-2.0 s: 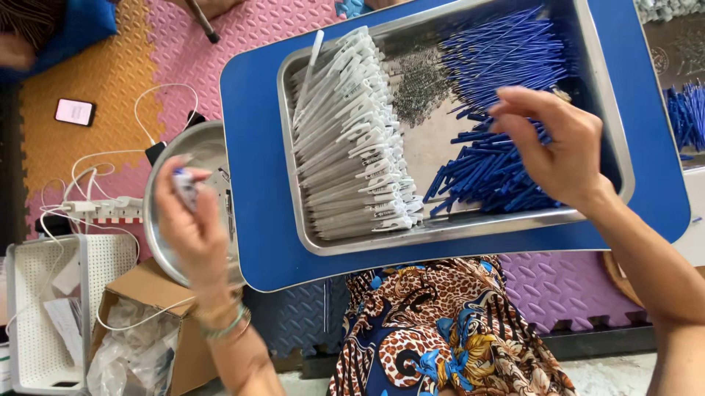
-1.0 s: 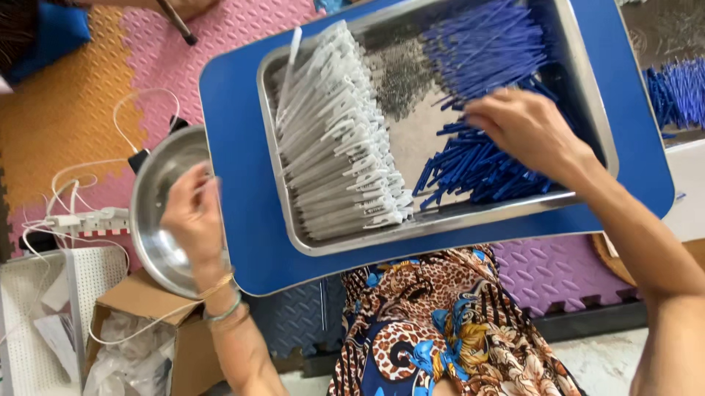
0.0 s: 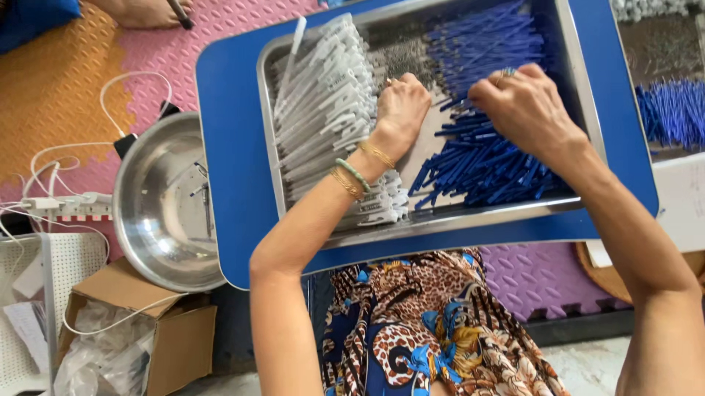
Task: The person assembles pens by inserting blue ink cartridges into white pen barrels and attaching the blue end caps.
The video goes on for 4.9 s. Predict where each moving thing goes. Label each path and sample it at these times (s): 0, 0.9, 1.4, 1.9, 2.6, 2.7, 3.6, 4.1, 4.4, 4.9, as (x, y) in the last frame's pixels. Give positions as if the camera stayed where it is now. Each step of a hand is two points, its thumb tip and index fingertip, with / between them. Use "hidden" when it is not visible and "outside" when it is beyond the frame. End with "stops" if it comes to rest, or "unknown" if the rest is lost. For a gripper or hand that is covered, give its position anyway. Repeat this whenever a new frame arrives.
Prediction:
thin blue ink cartridge: hidden (447, 89) (428, 85) (425, 78) (426, 87) (426, 88) (428, 113) (427, 123) (400, 122) (383, 119)
small metal spring: hidden hidden hidden hidden (405, 78) (407, 81) (409, 110) (407, 122) (382, 124) hidden
left hand: (400, 103)/(402, 99) (403, 86)/(414, 83) (399, 84)/(410, 81) (407, 77)/(412, 73) (395, 73)/(401, 61) (397, 75)/(404, 65) (408, 113)/(407, 101) (335, 145)/(333, 129) (348, 140)/(347, 126) (347, 138)/(347, 128)
right hand: (474, 99)/(473, 94) (445, 98)/(444, 87) (412, 100)/(413, 82) (409, 88)/(413, 86) (426, 94)/(417, 76) (426, 94)/(417, 78) (418, 118)/(413, 110) (425, 122)/(423, 119) (398, 122)/(398, 118) (387, 119)/(389, 120)

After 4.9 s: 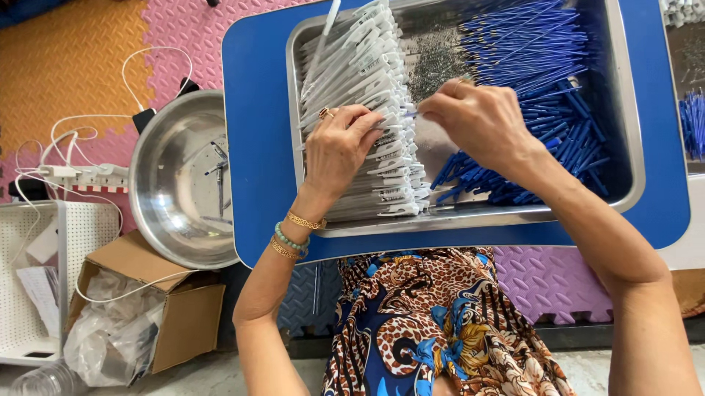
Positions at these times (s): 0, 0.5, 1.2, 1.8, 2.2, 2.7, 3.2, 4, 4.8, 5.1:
white pen barrel: (358, 125) (361, 133) (350, 149) (351, 137) (351, 126) (380, 137) (383, 143) (387, 159) stops
thin blue ink cartridge: (418, 111) (406, 118) (352, 148) (351, 161) (357, 155) hidden hidden hidden hidden hidden
blue end cap with long stem: hidden hidden hidden hidden (474, 126) (477, 101) (461, 112) (444, 113) (437, 122) (439, 122)
left hand: (377, 129)/(379, 118) (378, 133)/(381, 126) (374, 150)/(365, 124) (353, 130)/(350, 89) (349, 114)/(342, 74) (382, 140)/(390, 105) (390, 141)/(405, 112) (391, 153)/(414, 125) (390, 158)/(412, 130) (394, 158)/(416, 131)
right hand: (422, 112)/(423, 113) (415, 114)/(417, 115) (393, 90)/(390, 114) (511, 91)/(509, 84) (474, 133)/(476, 118) (477, 103)/(475, 97) (459, 117)/(453, 104) (458, 103)/(440, 102) (438, 119)/(451, 102) (446, 114)/(463, 102)

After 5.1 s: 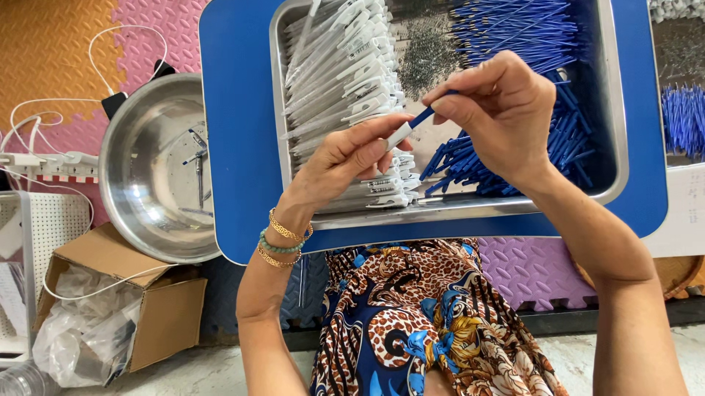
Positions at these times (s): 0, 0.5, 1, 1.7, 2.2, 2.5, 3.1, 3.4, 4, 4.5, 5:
white pen barrel: (380, 148) (384, 151) (384, 150) (389, 157) (392, 155) (389, 154) (382, 138) (385, 144) (399, 143) stops
blue end cap with long stem: (431, 109) (438, 110) (443, 106) (440, 118) (419, 127) (422, 114) (411, 100) (416, 107) (434, 105) stops
left hand: (383, 147)/(407, 118) (388, 146)/(407, 123) (389, 147)/(408, 124) (393, 152)/(410, 131) (393, 147)/(408, 121) (387, 145)/(410, 125) (383, 130)/(408, 129) (386, 131)/(410, 142) (399, 131)/(426, 147) (397, 135)/(423, 144) (397, 137)/(419, 141)
right hand: (439, 101)/(456, 88) (444, 98)/(474, 88) (460, 86)/(481, 78) (444, 102)/(466, 91) (422, 138)/(419, 115) (443, 114)/(427, 106) (438, 117)/(425, 94) (439, 118)/(423, 98) (432, 99)/(435, 98) (432, 98)/(435, 99) (446, 85)/(440, 85)

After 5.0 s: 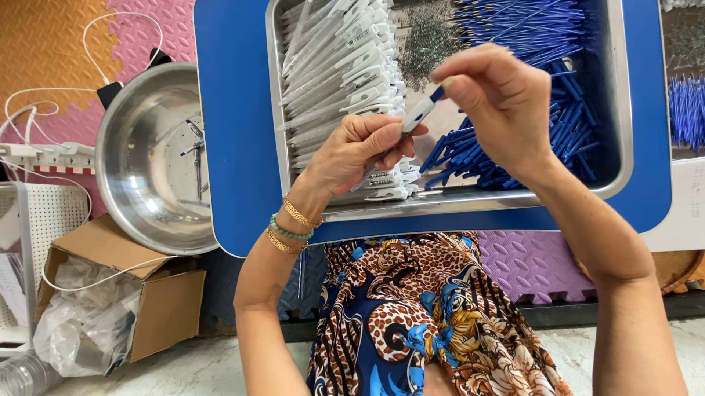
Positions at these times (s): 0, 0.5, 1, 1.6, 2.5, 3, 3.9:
white pen barrel: (397, 137) (164, 125) hidden hidden hidden hidden hidden
blue end cap with long stem: (437, 93) (155, 89) hidden hidden hidden hidden hidden
thin blue ink cartridge: hidden hidden hidden hidden hidden (486, 51) (455, 88)
left hand: (398, 129)/(421, 133) (171, 127)/(178, 116) (190, 156)/(174, 145) (369, 139)/(371, 124) (422, 128)/(416, 131) (445, 88)/(460, 70) (437, 82)/(440, 69)
right hand: (450, 75)/(444, 75) (479, 111)/(477, 105) (468, 109)/(467, 104) (486, 79)/(490, 64) (460, 84)/(464, 73) (480, 56)/(483, 45) (445, 93)/(464, 88)

